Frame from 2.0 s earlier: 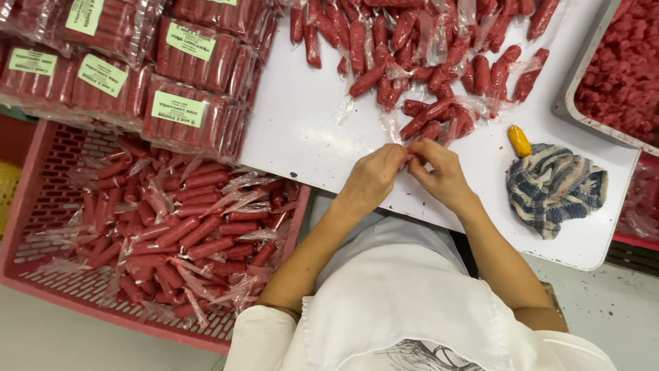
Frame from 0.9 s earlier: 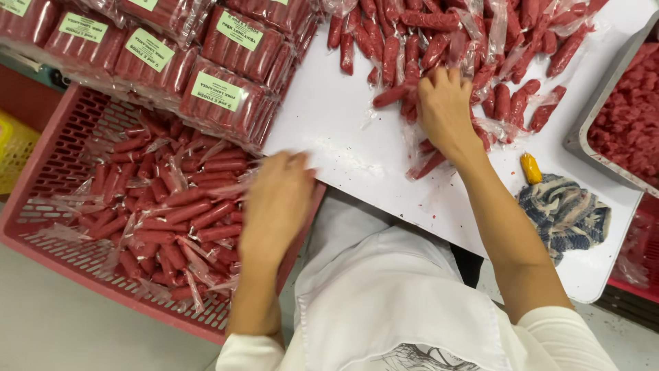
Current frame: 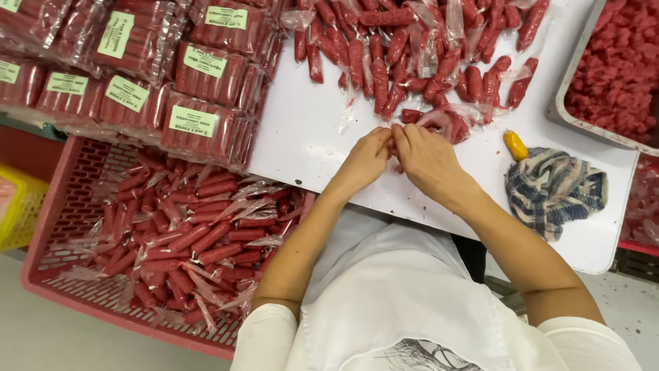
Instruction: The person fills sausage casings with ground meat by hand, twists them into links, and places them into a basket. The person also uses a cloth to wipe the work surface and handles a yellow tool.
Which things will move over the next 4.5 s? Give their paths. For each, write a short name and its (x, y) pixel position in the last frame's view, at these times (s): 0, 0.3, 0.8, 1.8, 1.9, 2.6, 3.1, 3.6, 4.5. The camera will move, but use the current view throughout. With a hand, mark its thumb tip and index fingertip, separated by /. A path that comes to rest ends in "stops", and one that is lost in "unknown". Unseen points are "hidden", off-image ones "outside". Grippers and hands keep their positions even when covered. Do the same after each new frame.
red sausage in clear casing: (394, 147) (437, 167) (477, 169) (414, 169) (418, 161) (395, 160) (439, 176) (321, 171) hidden
red sausage in clear casing: (424, 123) (424, 123) (424, 123) (424, 123) (424, 123) (424, 123) (424, 123) (424, 123) (455, 198)
left hand: (388, 142)/(397, 146) (451, 145)/(451, 158) (483, 153)/(493, 161) (415, 150)/(414, 144) (422, 153)/(421, 145) (391, 151)/(387, 151) (441, 183)/(441, 174) (326, 177)/(336, 172) (490, 168)/(494, 181)
right hand: (396, 147)/(397, 127) (449, 157)/(467, 152) (622, 105)/(605, 123) (428, 155)/(417, 160) (430, 150)/(426, 157) (399, 150)/(391, 140) (440, 160)/(440, 161) (472, 94)/(467, 95) (498, 131)/(506, 134)

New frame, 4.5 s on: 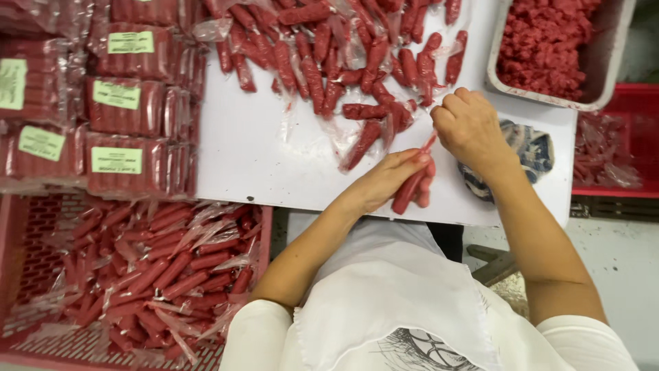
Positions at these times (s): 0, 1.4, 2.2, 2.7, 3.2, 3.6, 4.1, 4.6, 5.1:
red sausage in clear casing: (410, 188) (409, 126) (384, 164) (361, 163) (372, 171) (374, 180) (276, 193) hidden hidden
red sausage in clear casing: hidden hidden (398, 122) (398, 122) (398, 122) (398, 122) (383, 145) (390, 198) (370, 206)
left hand: (429, 158)/(436, 170) (416, 120)/(428, 127) (387, 159)/(387, 150) (356, 159)/(355, 159) (359, 167)/(359, 164) (374, 178)/(377, 174) (276, 202)/(273, 189) (407, 163)/(412, 176) (352, 203)/(351, 194)
right hand: (434, 117)/(443, 119) (500, 79)/(480, 55) (398, 152)/(393, 158) (362, 167)/(359, 157) (370, 154)/(368, 154) (409, 133)/(408, 140) (376, 164)/(386, 162) (404, 142)/(407, 142) (351, 174)/(360, 178)

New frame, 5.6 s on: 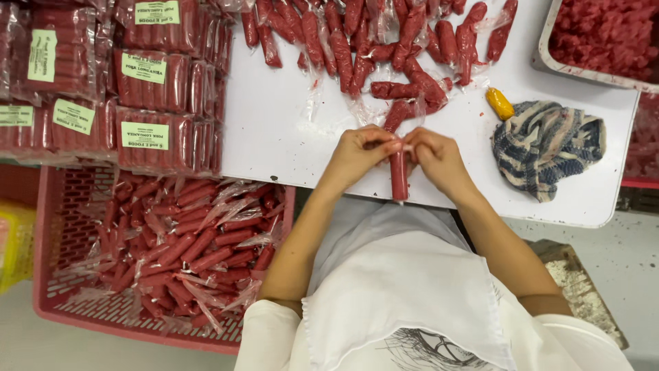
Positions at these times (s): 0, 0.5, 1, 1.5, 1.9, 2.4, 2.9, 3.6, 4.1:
red sausage in clear casing: (398, 173) (385, 169) (393, 155) (389, 156) hidden hidden hidden hidden hidden
red sausage in clear casing: (395, 90) (395, 90) (395, 90) (395, 90) (395, 90) (423, 163) (364, 146) (390, 143) (382, 155)
left hand: (399, 146)/(398, 139) (379, 146)/(378, 143) (387, 145)/(391, 147) (387, 154)/(393, 157) (189, 220)/(188, 219) (446, 126)/(452, 132) (368, 156)/(370, 161) (391, 132)/(390, 124) (375, 135)/(372, 133)
right hand: (418, 149)/(410, 159) (386, 145)/(384, 136) (399, 143)/(393, 141) (404, 120)/(401, 121) (413, 104)/(434, 90) (457, 113)/(458, 111) (380, 100)/(389, 111) (412, 135)/(397, 137) (383, 136)/(378, 124)

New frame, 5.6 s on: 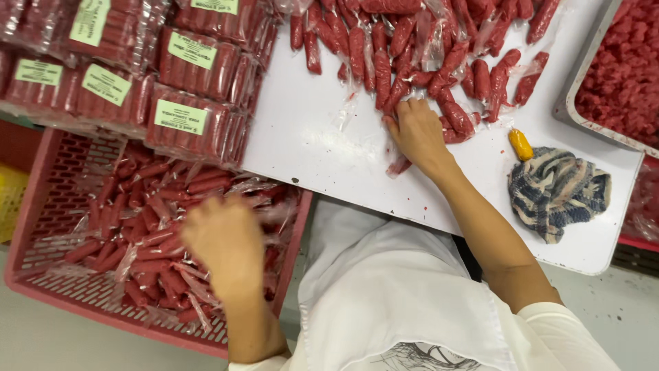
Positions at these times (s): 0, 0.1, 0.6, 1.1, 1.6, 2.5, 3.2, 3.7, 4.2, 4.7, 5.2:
red sausage in clear casing: (382, 80) (382, 80) (438, 197) (391, 167) (446, 139) (457, 140) (391, 113) (434, 144) (405, 167) (445, 181) (336, 190)
left hand: (242, 209)/(231, 209) (240, 205)/(223, 196) (478, 166)/(478, 177) (399, 169)/(402, 166) (458, 143)/(463, 146) (487, 137)/(480, 154) (393, 148)/(391, 142) (432, 148)/(432, 143) (409, 146)/(409, 145) (460, 177)/(455, 178) (345, 193)/(349, 191)
right hand: (386, 120)/(402, 116) (385, 122)/(394, 122) (481, 162)/(487, 162) (420, 129)/(429, 138) (467, 143)/(474, 134) (633, 95)/(630, 78) (403, 154)/(403, 148) (450, 138)/(436, 139) (419, 149)/(415, 136) (462, 165)/(457, 168) (405, 159)/(402, 154)

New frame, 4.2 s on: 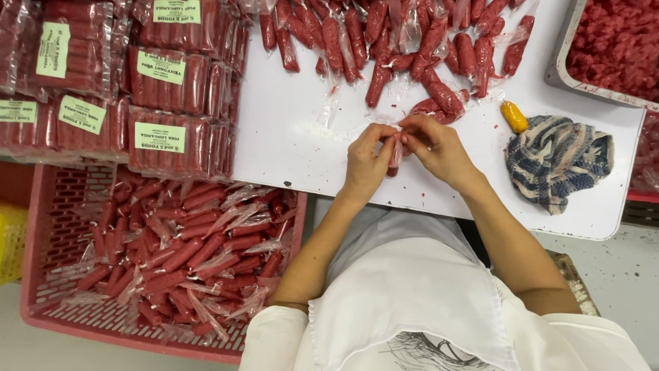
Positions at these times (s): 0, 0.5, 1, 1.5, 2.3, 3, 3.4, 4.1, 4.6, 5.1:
red sausage in clear casing: (394, 156) (440, 164) (325, 190) hidden hidden hidden hidden hidden hidden hidden
red sausage in clear casing: (402, 140) (402, 140) (396, 143) (413, 159) (420, 113) (458, 168) (439, 117) (431, 155) (418, 164) (409, 156)
left hand: (393, 137)/(392, 136) (448, 162)/(443, 164) (333, 193)/(337, 190) (417, 162)/(420, 154) (414, 126)/(418, 124) (490, 138)/(487, 148) (442, 130)/(446, 128) (440, 144)/(441, 136) (425, 153)/(426, 150) (404, 150)/(411, 154)
right hand: (403, 139)/(397, 125) (451, 149)/(446, 152) (391, 151)/(387, 146) (431, 136)/(426, 130) (425, 121)/(430, 114) (645, 38)/(638, 31) (473, 132)/(461, 117) (448, 138)/(446, 145) (432, 152)/(427, 140) (415, 150)/(409, 145)

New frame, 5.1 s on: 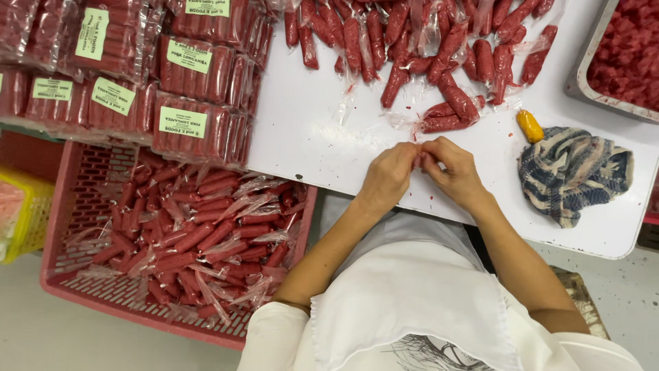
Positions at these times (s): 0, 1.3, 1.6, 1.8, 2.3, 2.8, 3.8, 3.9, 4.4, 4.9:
red sausage in clear casing: (417, 160) (374, 127) (356, 130) (259, 170) hidden hidden hidden hidden hidden hidden
red sausage in clear casing: hidden hidden hidden hidden (372, 106) (419, 167) (505, 162) (496, 160) (411, 152) (435, 164)
left hand: (411, 153)/(417, 157) (375, 123)/(369, 118) (351, 125)/(359, 127) (264, 170)/(269, 160) (375, 120)/(363, 89) (429, 138)/(445, 144) (550, 125)/(526, 141) (518, 119)/(497, 137) (404, 163)/(409, 163) (443, 148)/(440, 138)
right hand: (423, 154)/(417, 149) (381, 111)/(381, 115) (368, 74)/(366, 75) (333, 61)/(338, 48) (396, 110)/(398, 105) (446, 98)/(451, 99) (597, 97)/(606, 96) (617, 78)/(637, 76) (435, 149)/(423, 138) (457, 148)/(447, 151)

